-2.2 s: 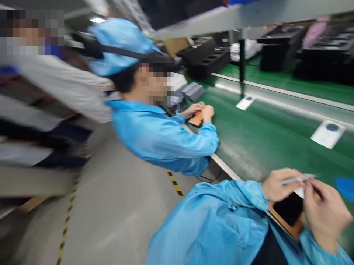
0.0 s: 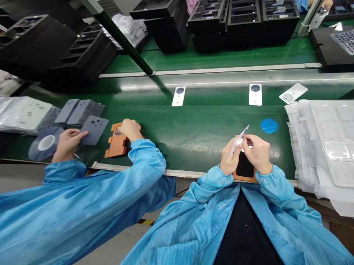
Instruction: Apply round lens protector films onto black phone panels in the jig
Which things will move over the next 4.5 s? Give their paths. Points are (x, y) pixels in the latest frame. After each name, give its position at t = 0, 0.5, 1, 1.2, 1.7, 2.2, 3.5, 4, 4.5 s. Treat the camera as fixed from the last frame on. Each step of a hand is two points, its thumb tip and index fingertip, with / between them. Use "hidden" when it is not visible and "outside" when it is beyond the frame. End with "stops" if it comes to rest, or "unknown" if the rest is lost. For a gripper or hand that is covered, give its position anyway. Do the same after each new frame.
white phone back panel: (239, 141) (221, 131) (247, 156) (248, 155) (246, 158) (246, 157) (259, 104) (256, 94) (256, 94)
white phone back panel: (255, 94) (255, 94) (255, 94) (255, 94) (255, 94) (255, 94) (255, 94) (271, 89) (271, 83)
round lens protector: (246, 147) (246, 147) hidden hidden hidden hidden (247, 112) hidden hidden
round blue backing film: (259, 127) (269, 126) hidden hidden hidden hidden hidden hidden hidden
left hand: (240, 146)/(242, 136) (220, 132)/(222, 127) (242, 157)/(251, 153) (242, 158)/(251, 154) (239, 156)/(245, 149) (237, 164)/(244, 154) (241, 125)/(238, 123) (235, 123)/(236, 125) (234, 121)/(234, 118)
right hand: (244, 139)/(242, 139) (276, 126)/(277, 130) (259, 157)/(250, 151) (259, 158)/(248, 152) (254, 156)/(246, 146) (257, 167)/(247, 152) (247, 111)/(251, 108) (261, 95)/(272, 88) (268, 83)/(272, 82)

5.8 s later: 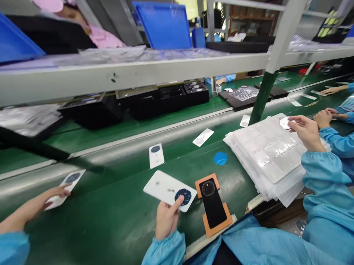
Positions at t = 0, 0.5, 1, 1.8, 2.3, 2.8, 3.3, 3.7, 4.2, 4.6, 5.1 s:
white phone back panel: (169, 191) (148, 210) (155, 206) (177, 197) (177, 195) (182, 194) (183, 189) (183, 186) (181, 185) (180, 188) (181, 197)
round lens protector: hidden (208, 189) (205, 189) (197, 190) stops
round blue backing film: (183, 197) (178, 207) (183, 204) hidden hidden hidden hidden hidden hidden (199, 175) (220, 159)
left hand: (183, 192)/(178, 188) (174, 200)/(174, 202) (179, 197)/(180, 199) (191, 192)/(198, 185) (191, 192)/(198, 184) (196, 193)/(198, 182) (197, 192)/(198, 178) (196, 191)/(198, 178) (193, 192)/(195, 178) (188, 188)/(192, 181) (194, 195)/(199, 184)

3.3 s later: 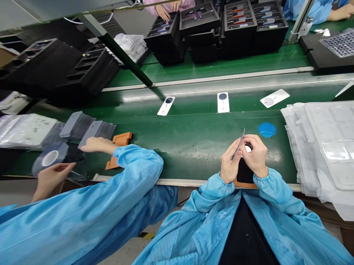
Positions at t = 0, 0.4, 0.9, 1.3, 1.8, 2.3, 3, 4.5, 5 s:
white phone back panel: (239, 144) (240, 142) (238, 141) (231, 143) (231, 153) (245, 164) (245, 166) hidden (267, 100)
round lens protector: (247, 149) (247, 149) (247, 149) (247, 149) (247, 149) hidden hidden hidden (252, 95)
round blue backing film: hidden hidden hidden (241, 137) (268, 132) hidden hidden hidden hidden
left hand: (240, 152)/(242, 140) (239, 150)/(242, 139) (236, 150)/(239, 139) (230, 144)/(233, 140) (234, 152)/(239, 145) (239, 162)/(247, 156) (236, 164)/(243, 155) unknown
right hand: (243, 143)/(241, 144) (243, 141)/(241, 142) (241, 141)/(239, 141) (248, 139)/(246, 141) (270, 142)/(267, 139) (256, 165)/(245, 157) (252, 162)/(244, 152) unknown

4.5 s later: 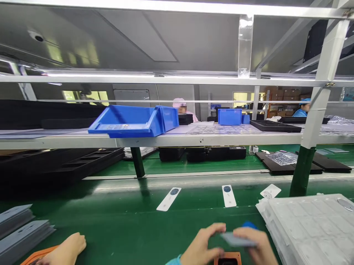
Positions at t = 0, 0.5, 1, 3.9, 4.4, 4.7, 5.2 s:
white phone back panel: hidden (240, 187) (236, 193) (238, 195) stops
white phone back panel: (229, 196) (229, 196) (229, 196) (206, 253) (197, 248) (196, 248) (198, 245)

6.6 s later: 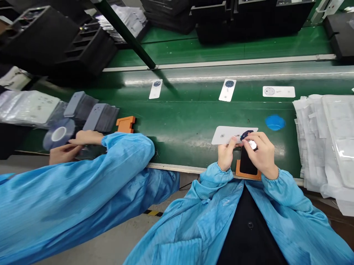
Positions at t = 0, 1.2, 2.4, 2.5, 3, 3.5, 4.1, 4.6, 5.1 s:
white phone back panel: (235, 135) (233, 130) (253, 150) (253, 150) (253, 149) (251, 151) (256, 153) (268, 146) (261, 129)
round lens protector: (252, 145) (252, 145) hidden hidden hidden hidden hidden hidden (247, 134)
round blue backing film: (247, 135) (254, 128) hidden hidden hidden hidden hidden hidden hidden
left hand: (236, 137)/(237, 134) (231, 132)/(229, 127) (245, 154)/(251, 150) (245, 154)/(251, 151) (244, 152)/(247, 149) (240, 157)/(247, 150) (244, 157)/(247, 143) (260, 153)/(255, 152) (246, 136)/(242, 138)
right hand: (246, 141)/(245, 141) (263, 130)/(262, 131) (262, 155)/(254, 149) (262, 155)/(254, 149) (262, 154)/(253, 147) (260, 158)/(251, 144) (264, 162)/(252, 157) (277, 145)/(267, 136) (251, 135)/(252, 130)

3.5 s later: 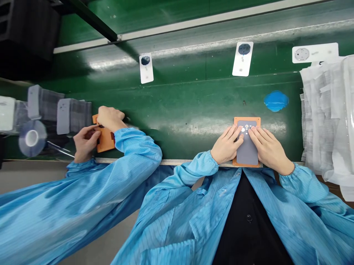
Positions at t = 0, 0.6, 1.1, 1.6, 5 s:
white phone back panel: (247, 143) (252, 146) (268, 138) (262, 116) (260, 55)
white phone back panel: (243, 58) (243, 58) (243, 58) (243, 58) (204, 123)
round lens protector: hidden hidden hidden (242, 123) (246, 57)
left hand: (236, 146)/(244, 137) (239, 146)/(243, 131) (257, 150)/(250, 147) (239, 127)/(235, 128) (205, 122)/(206, 116)
right hand: (258, 146)/(248, 130) (262, 151)/(249, 146) (278, 131)/(266, 122) (246, 123)/(248, 116) unknown

